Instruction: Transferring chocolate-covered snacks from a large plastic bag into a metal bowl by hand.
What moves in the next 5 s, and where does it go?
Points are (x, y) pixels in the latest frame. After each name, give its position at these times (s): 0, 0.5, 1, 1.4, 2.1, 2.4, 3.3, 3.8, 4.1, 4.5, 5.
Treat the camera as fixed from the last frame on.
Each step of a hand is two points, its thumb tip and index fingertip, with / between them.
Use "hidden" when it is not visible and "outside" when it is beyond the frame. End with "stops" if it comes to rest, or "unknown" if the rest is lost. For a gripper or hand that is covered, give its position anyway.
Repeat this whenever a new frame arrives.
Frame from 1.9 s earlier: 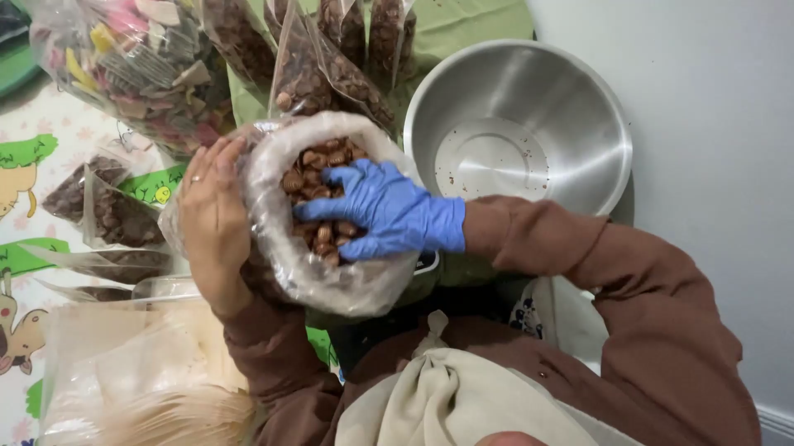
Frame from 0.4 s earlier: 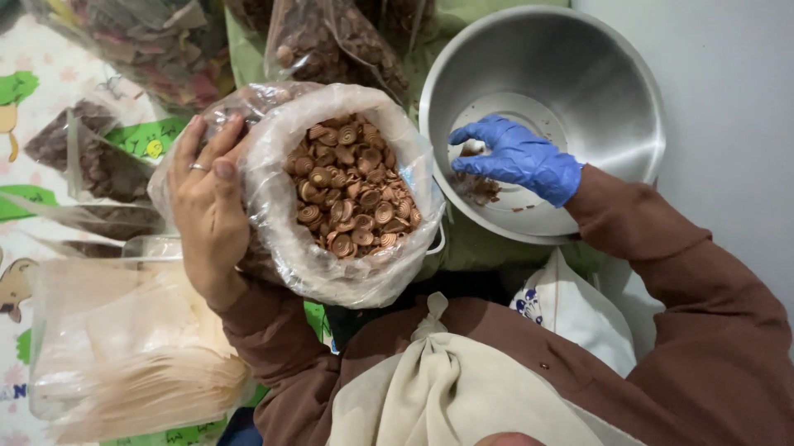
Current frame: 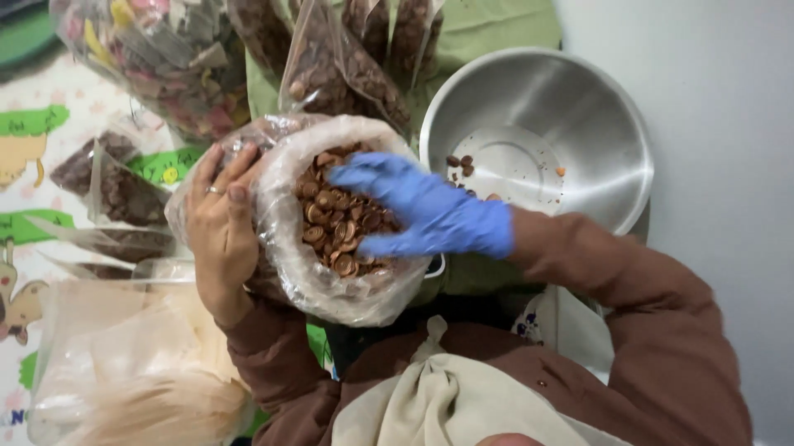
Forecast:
handful of brown chocolate snacks: hidden hidden (341, 210) (342, 202) (445, 128) (483, 163) hidden hidden hidden hidden hidden
handful of brown chocolate snacks: hidden hidden hidden hidden hidden hidden hidden hidden (339, 226) (349, 199) (492, 123)
left hand: (236, 187)/(263, 154) (242, 192)/(272, 164) (240, 190)/(271, 164) (241, 190)/(272, 165) (241, 189)/(272, 163) (242, 189)/(272, 166) (242, 191)/(271, 163) (241, 191)/(272, 164) (244, 191)/(272, 167) (243, 191)/(270, 169) (247, 185)/(266, 156)
right hand: (358, 249)/(329, 179) (334, 277)/(285, 213) (324, 211)/(298, 190) (319, 203)/(288, 192) (405, 156)/(402, 122) (474, 182)/(463, 168) (343, 258)/(294, 185) (343, 264)/(298, 212) (337, 244)/(309, 212) (342, 207)/(319, 185) (479, 147)/(474, 136)

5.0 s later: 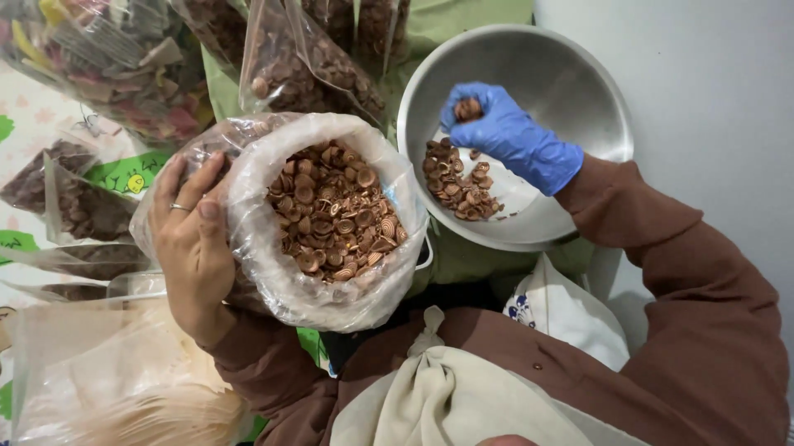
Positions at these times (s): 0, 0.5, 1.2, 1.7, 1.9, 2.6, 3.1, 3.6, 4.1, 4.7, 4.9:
handful of brown chocolate snacks: hidden hidden hidden hidden hidden hidden hidden hidden (324, 216) (405, 136) (451, 127)
left hand: (209, 201)/(229, 165) (211, 207)/(239, 175) (207, 205)/(235, 174) (205, 208)/(229, 168) (213, 256)/(204, 167) (278, 242)/(251, 174) stops
right hand: (456, 137)/(450, 126) (439, 213)/(428, 195) (332, 248)/(316, 161) (343, 258)/(316, 196) (343, 261)/(298, 201) (330, 263)/(293, 211) (329, 256)/(289, 211) (332, 250)/(285, 206) (317, 219)/(280, 200) (399, 161)/(373, 138) (432, 146)/(432, 127)

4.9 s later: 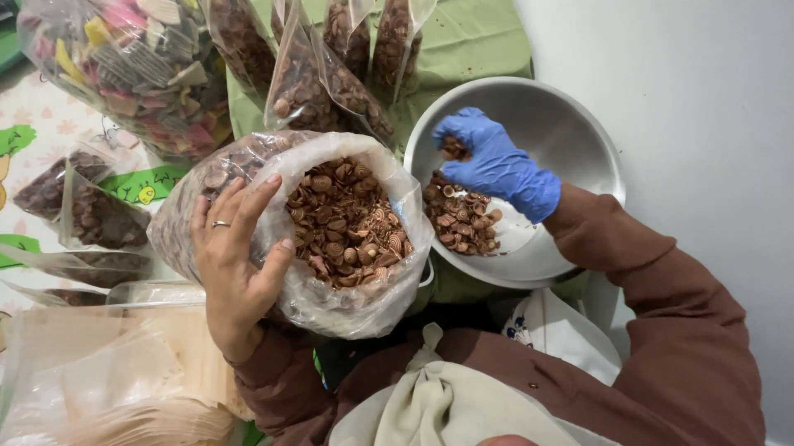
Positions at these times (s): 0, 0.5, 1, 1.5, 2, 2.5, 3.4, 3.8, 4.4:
handful of brown chocolate snacks: hidden hidden hidden hidden hidden hidden (329, 227) (383, 179) (483, 164)
right hand: (436, 165)/(437, 149) (435, 172)/(429, 157) (381, 246)/(377, 220) (361, 272)/(327, 198) (361, 271)/(305, 224) (350, 269)/(304, 230) (335, 237)/(311, 225) (390, 208)/(374, 184) (474, 185)/(463, 163)

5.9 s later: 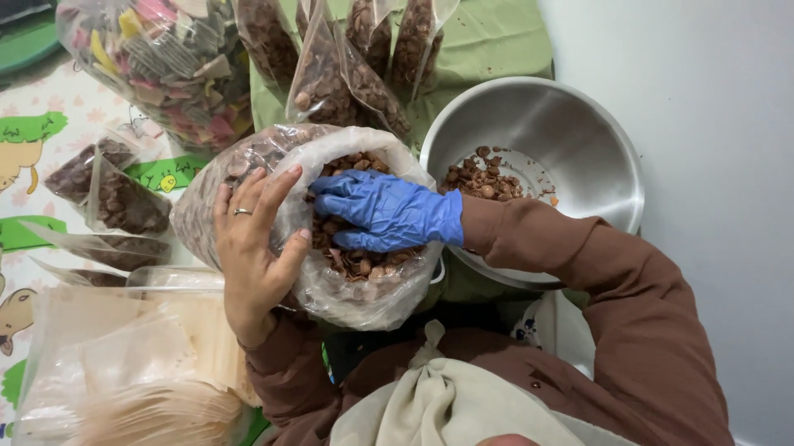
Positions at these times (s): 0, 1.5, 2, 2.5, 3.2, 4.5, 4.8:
right hand: (333, 242)/(313, 208) (344, 243)/(314, 213) (351, 288)/(314, 234) (353, 272)/(317, 233) (344, 262)/(307, 226) (352, 253)/(317, 226) (344, 228)/(327, 215)

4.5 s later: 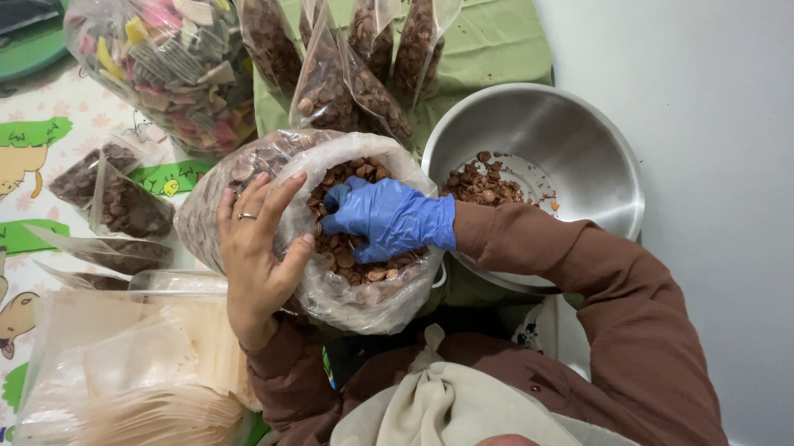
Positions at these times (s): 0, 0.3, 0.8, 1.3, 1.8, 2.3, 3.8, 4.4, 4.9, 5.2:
handful of brown chocolate snacks: (350, 240) (346, 227) (358, 201) (481, 128) hidden hidden hidden hidden hidden hidden
handful of brown chocolate snacks: hidden hidden hidden hidden hidden hidden (356, 235) (338, 214) (463, 151) (494, 171)
right hand: (353, 257)/(318, 230) (345, 232)/(328, 219) (344, 202)/(332, 197) (465, 141)/(463, 136) (468, 186)/(467, 161) (369, 263)/(343, 202) (367, 257)/(317, 218) (338, 234)/(316, 215) (452, 173)/(451, 158) (488, 190)/(481, 173)

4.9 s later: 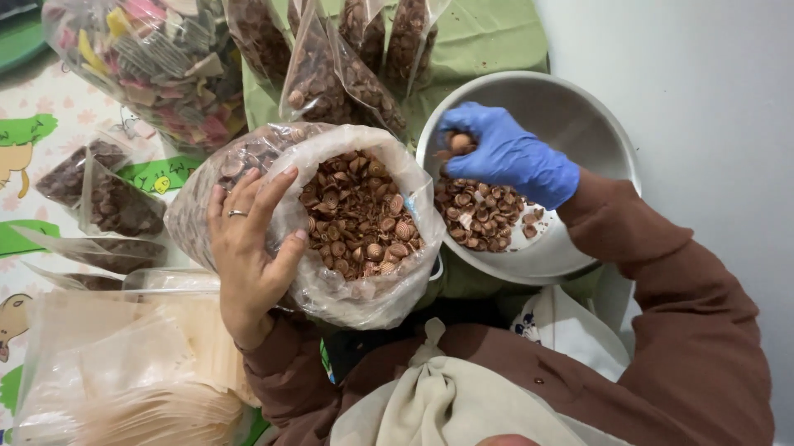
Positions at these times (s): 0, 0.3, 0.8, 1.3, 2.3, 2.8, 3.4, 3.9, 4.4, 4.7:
handful of brown chocolate snacks: (458, 142) (490, 162) (478, 176) (475, 179) hidden hidden hidden hidden hidden hidden
right hand: (447, 166)/(445, 150) (484, 182)/(477, 164) (477, 190)/(466, 169) (472, 194)/(462, 175) (416, 195)/(404, 182) (309, 245)/(285, 192) (346, 276)/(298, 209) (348, 278)/(307, 208) (336, 260)/(298, 213) (330, 251)/(300, 220)

